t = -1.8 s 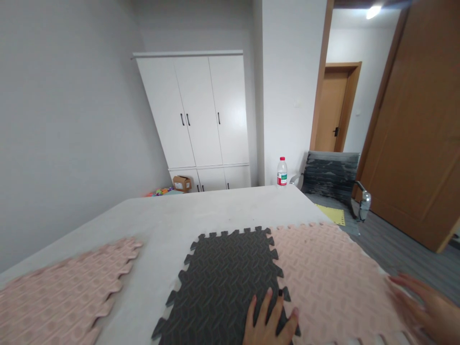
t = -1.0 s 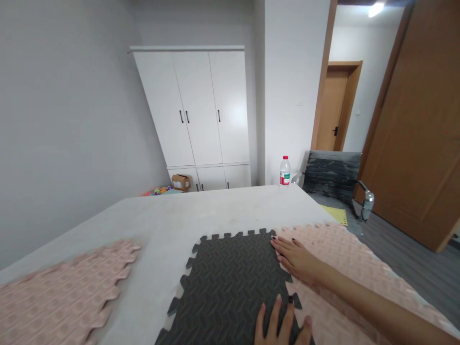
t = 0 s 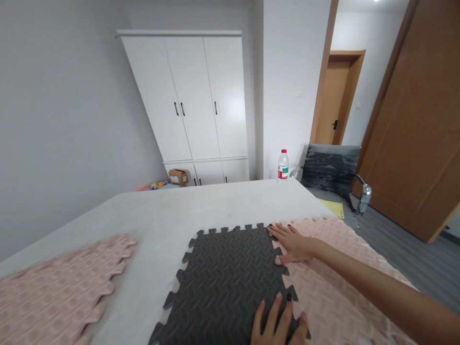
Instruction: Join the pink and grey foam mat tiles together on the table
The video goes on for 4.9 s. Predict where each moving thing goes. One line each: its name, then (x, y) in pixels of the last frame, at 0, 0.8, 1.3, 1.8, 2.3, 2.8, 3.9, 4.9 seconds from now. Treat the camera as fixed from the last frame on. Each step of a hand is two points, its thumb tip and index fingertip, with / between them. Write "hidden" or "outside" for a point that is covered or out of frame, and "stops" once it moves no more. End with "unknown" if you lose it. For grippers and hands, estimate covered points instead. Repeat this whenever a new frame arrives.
dark grey foam mat tile: (228, 278) (235, 272) stops
pink foam mat tile: (57, 290) (57, 290) (199, 238) (260, 214) (304, 198) (297, 203) (294, 202) (292, 201)
left hand: (301, 327)/(305, 317) (169, 337)/(170, 313) unknown
right hand: (277, 262)/(269, 229) (284, 277)/(268, 234) (290, 261)/(280, 231) (325, 203)/(317, 208) (338, 193)/(333, 197) unknown

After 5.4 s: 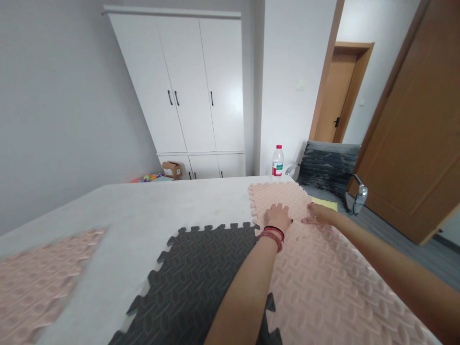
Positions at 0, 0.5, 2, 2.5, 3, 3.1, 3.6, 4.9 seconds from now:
pink foam mat tile: (34, 283) (34, 283) (34, 283) (63, 245) (83, 218) (137, 187) (226, 202) (222, 205)
left hand: (292, 220)/(287, 211) (292, 220)/(286, 210) (246, 221)/(247, 211) unknown

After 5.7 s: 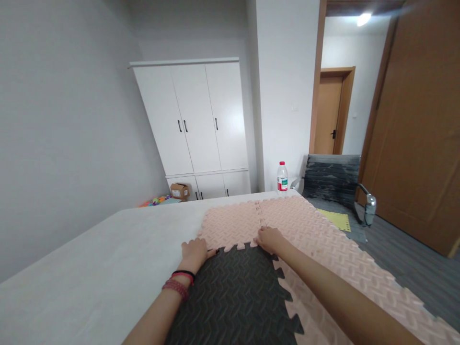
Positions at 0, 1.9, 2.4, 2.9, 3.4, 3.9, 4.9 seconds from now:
dark grey foam mat tile: (230, 294) (230, 294) (230, 294) (230, 294) (230, 294) (239, 276) (240, 285)
pink foam mat tile: (336, 282) (336, 282) (336, 282) (336, 282) (336, 282) (315, 263) (315, 259)
left hand: (216, 250)/(204, 246) (229, 239)/(217, 244) (227, 250)/(214, 246) (219, 241)/(205, 241) (222, 223)/(209, 222) (248, 210)/(244, 206) (260, 210)/(257, 204)
right hand: (255, 238)/(260, 235) (262, 213)/(260, 210) (258, 209)/(257, 206) (291, 208)/(290, 202) (311, 213)/(311, 208) stops

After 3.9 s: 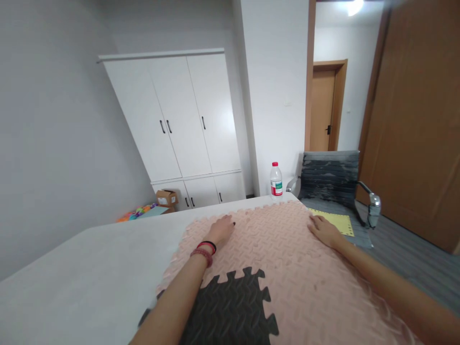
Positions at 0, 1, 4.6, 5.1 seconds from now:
dark grey foam mat tile: (224, 315) (231, 312) (231, 312) outside
pink foam mat tile: (320, 292) (319, 287) hidden outside
pink foam mat tile: (280, 223) (279, 222) hidden (174, 306)
pink foam mat tile: (214, 244) (199, 252) stops
left hand: (235, 226)/(231, 219) (250, 223)/(247, 215) unknown

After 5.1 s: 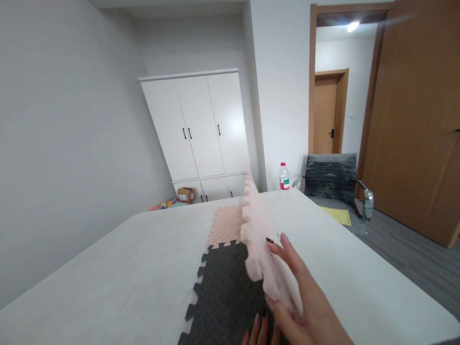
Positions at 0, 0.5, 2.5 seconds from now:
dark grey foam mat tile: (236, 287) (223, 302) (244, 297)
pink foam mat tile: (264, 261) (258, 254) hidden
pink foam mat tile: (253, 206) (247, 199) hidden
right hand: (283, 294)/(290, 243) (290, 311)/(280, 274) unknown

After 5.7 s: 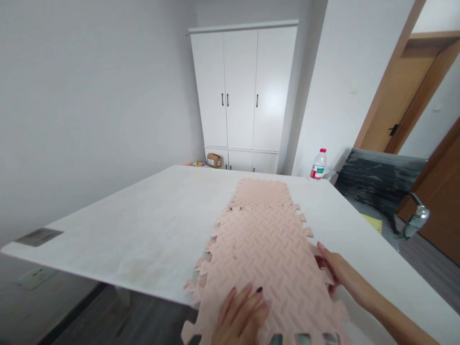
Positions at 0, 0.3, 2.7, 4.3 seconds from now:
pink foam mat tile: (263, 194) (261, 195) (262, 256) hidden
left hand: (262, 332)/(268, 314) (260, 322)/(267, 309) outside/(359, 321) unknown
right hand: (316, 247)/(313, 272) (317, 225)/(315, 230) (380, 301)/(367, 297) outside

